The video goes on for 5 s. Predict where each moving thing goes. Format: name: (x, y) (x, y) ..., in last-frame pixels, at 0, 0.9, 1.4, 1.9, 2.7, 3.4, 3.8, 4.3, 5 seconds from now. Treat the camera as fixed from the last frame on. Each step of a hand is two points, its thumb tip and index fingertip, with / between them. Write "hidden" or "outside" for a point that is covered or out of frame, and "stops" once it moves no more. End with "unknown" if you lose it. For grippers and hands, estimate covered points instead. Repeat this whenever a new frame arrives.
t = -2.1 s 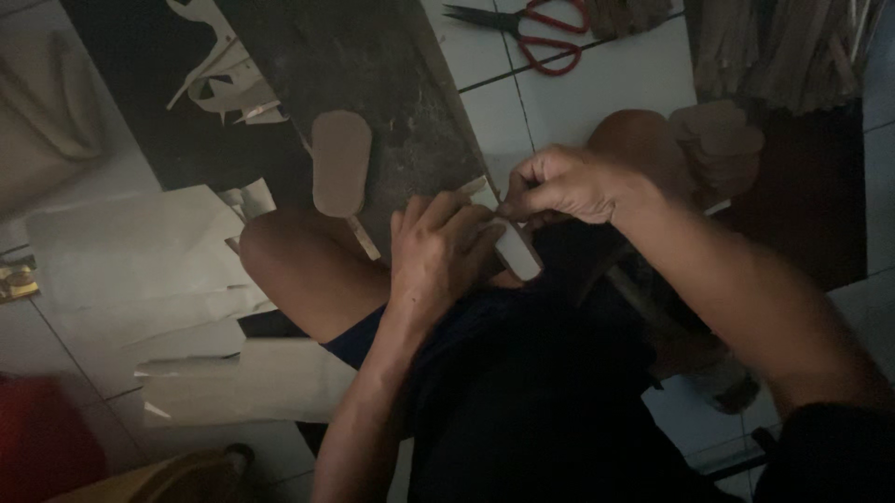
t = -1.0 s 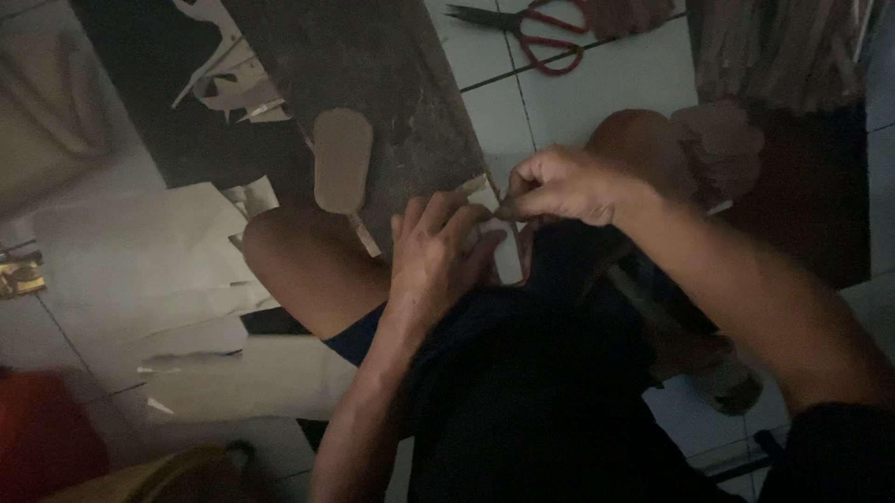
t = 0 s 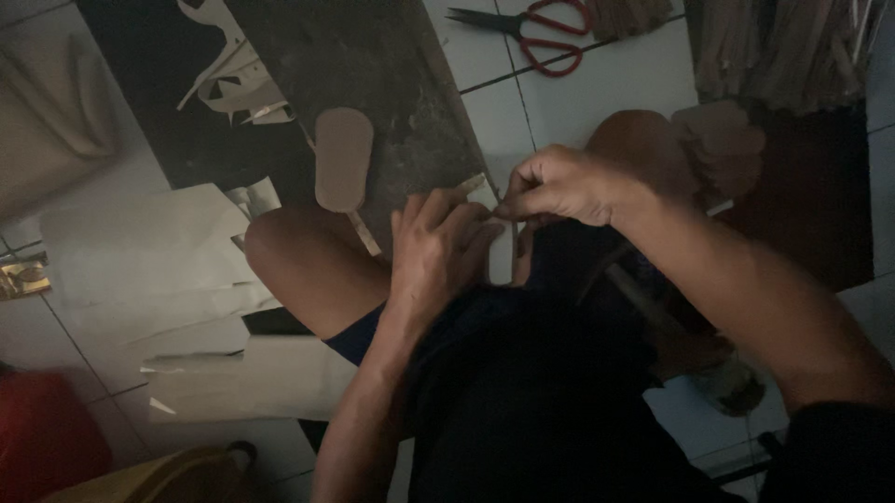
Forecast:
small insole with white face and folded tan edging: (499, 246) (495, 247) (496, 248) (496, 245) (501, 236) (505, 228) (497, 229) (498, 232) (485, 229)
cobbler's hammer: (622, 281) (622, 281) (622, 281) (622, 281) (622, 281) (622, 281) hidden hidden (618, 260)
left hand: (491, 230)/(483, 215) (491, 228)/(486, 218) (491, 232)/(488, 219) (489, 234)/(489, 219) (489, 239)/(493, 221) (489, 242)/(490, 228) (488, 237)/(477, 219) (485, 249)/(485, 219) (482, 239)/(452, 215)
right hand: (499, 212)/(510, 211) (508, 215)/(516, 213) (513, 216)/(520, 209) (508, 217)/(515, 211) (513, 215)/(518, 207) (507, 208)/(514, 201) (507, 210)/(512, 191) (505, 213)/(507, 190) (610, 291)/(631, 263)

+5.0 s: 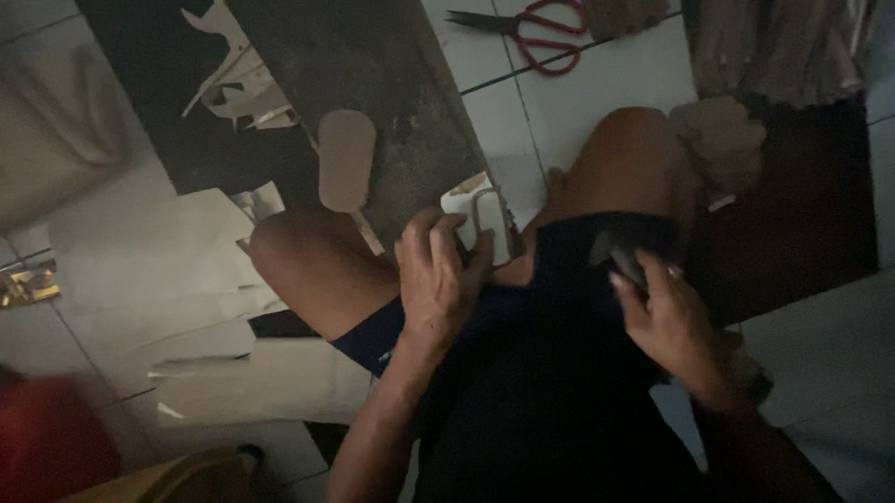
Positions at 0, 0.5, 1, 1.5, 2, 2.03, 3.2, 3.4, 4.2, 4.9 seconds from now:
small insole with white face and folded tan edging: (489, 231) (492, 236) (493, 227) (494, 231) (489, 223) (489, 223) (493, 222) (492, 218) (573, 227) (802, 170)
small oval insole, tan on one side and white on the other: (347, 161) (347, 161) (347, 161) (347, 161) (347, 161) (347, 161) (347, 161) (347, 161) (347, 161) (371, 174)
cobbler's hammer: (620, 258) (535, 219) (528, 221) (533, 234) (524, 217) (526, 214) (544, 210) (560, 224) (597, 275) (622, 308)
left hand: (487, 240)/(457, 217) (486, 237)/(445, 220) (495, 281)/(503, 253) (494, 282)/(503, 250) (503, 267)/(511, 229) (504, 267)/(512, 230) (510, 261)/(506, 227) (506, 266)/(511, 227) (514, 211)/(542, 225) (375, 184)/(355, 163)
right hand: (613, 290)/(633, 262) (525, 253)/(531, 237) (517, 250)/(524, 238) (523, 256)/(532, 241) (516, 235)/(525, 225) (518, 233)/(526, 223) (535, 233)/(543, 195) (535, 241)/(538, 209) (623, 307)/(644, 276) (828, 182)/(794, 202)

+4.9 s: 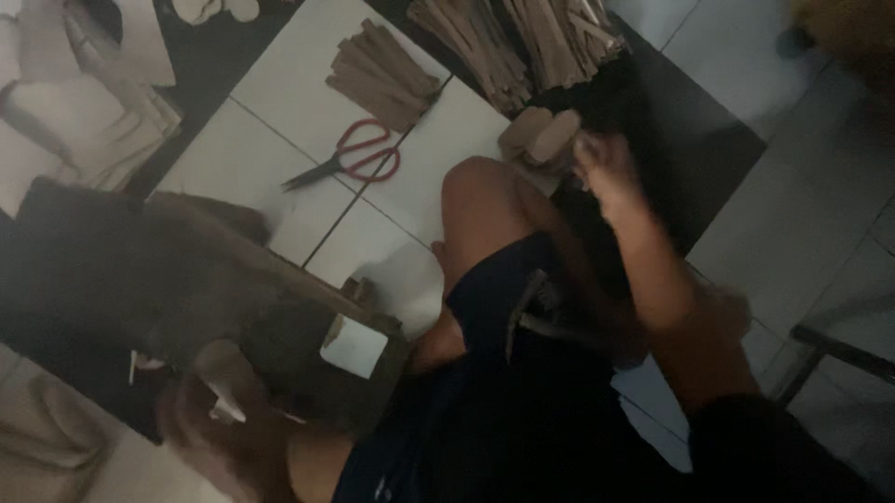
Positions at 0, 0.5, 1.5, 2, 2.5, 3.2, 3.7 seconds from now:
small oval insole, tan on one side and white on the other: (228, 374) (214, 370) (326, 354) (327, 361) (339, 363) (335, 363) (351, 343)
long dark wooden work bench: (182, 300) (182, 300) (161, 341) (187, 327) (188, 310) (176, 339) (176, 339)
small white square slab with a chipped edge: (354, 345) (354, 345) (326, 314) (331, 319) (344, 316) (340, 312) (350, 297)
left hand: (228, 385)/(200, 383) (246, 374)/(185, 372) (125, 378)/(103, 379) (147, 340)/(113, 337) (159, 310)/(118, 299) (263, 332)/(259, 340) (284, 324)/(262, 323)
right hand: (572, 134)/(571, 156) (537, 201)/(547, 188) (321, 347)/(313, 302) (322, 353)/(308, 309) (338, 358)/(325, 313) (329, 359)/(321, 314) (342, 341)/(338, 295)

